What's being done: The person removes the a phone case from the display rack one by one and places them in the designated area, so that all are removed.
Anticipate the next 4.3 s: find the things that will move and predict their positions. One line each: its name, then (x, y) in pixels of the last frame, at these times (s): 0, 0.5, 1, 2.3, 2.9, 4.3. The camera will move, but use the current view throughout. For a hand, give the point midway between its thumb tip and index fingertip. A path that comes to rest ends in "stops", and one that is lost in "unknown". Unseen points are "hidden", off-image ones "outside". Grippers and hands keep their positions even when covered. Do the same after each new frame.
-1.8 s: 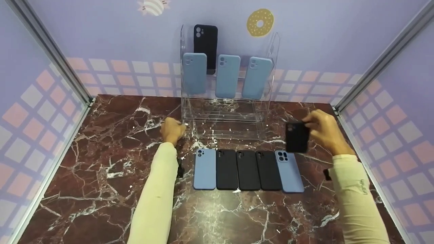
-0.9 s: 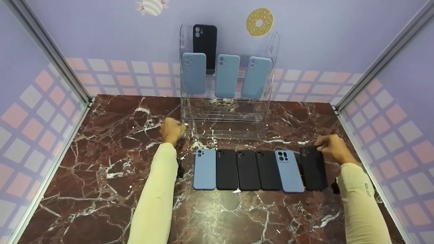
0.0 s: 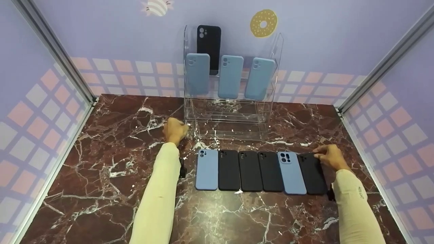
left hand: (183, 123) (182, 123) (182, 123) (183, 123) (196, 112) (261, 64)
right hand: (312, 151) (305, 143) (271, 131) (265, 127) stops

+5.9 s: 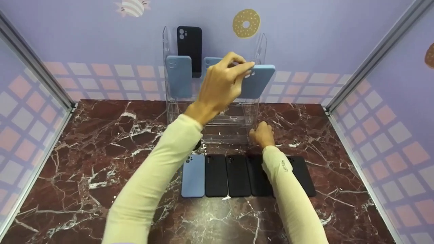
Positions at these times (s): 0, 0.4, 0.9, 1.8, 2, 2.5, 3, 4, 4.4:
light blue phone case: (255, 81) (217, 105) (177, 143) (166, 170) (168, 172) (170, 174) stops
left hand: (249, 66) (210, 85) (170, 120) (159, 144) (161, 145) (164, 148) (164, 149) (195, 91) (206, 68)

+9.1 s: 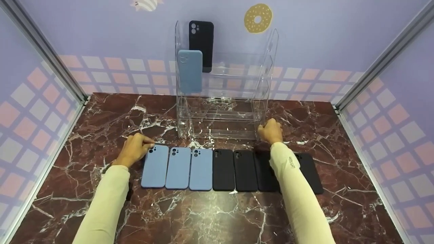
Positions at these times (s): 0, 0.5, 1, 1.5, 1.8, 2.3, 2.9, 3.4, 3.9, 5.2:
light blue phone case: (191, 71) (191, 71) (191, 71) (191, 71) (191, 71) (194, 75) (199, 72) (183, 77) (141, 108) (134, 165)
left hand: (152, 140) (149, 131) (152, 78) (180, 57) (187, 59) (188, 57) (192, 57) (170, 62) (126, 88) (132, 141)

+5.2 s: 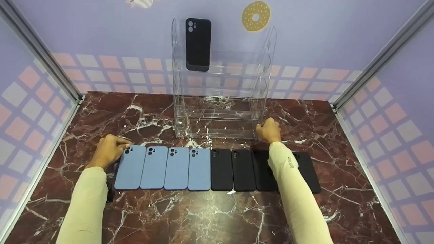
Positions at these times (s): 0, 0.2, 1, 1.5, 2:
left hand: (128, 141) (128, 142) (130, 93) (170, 27) (194, 21)

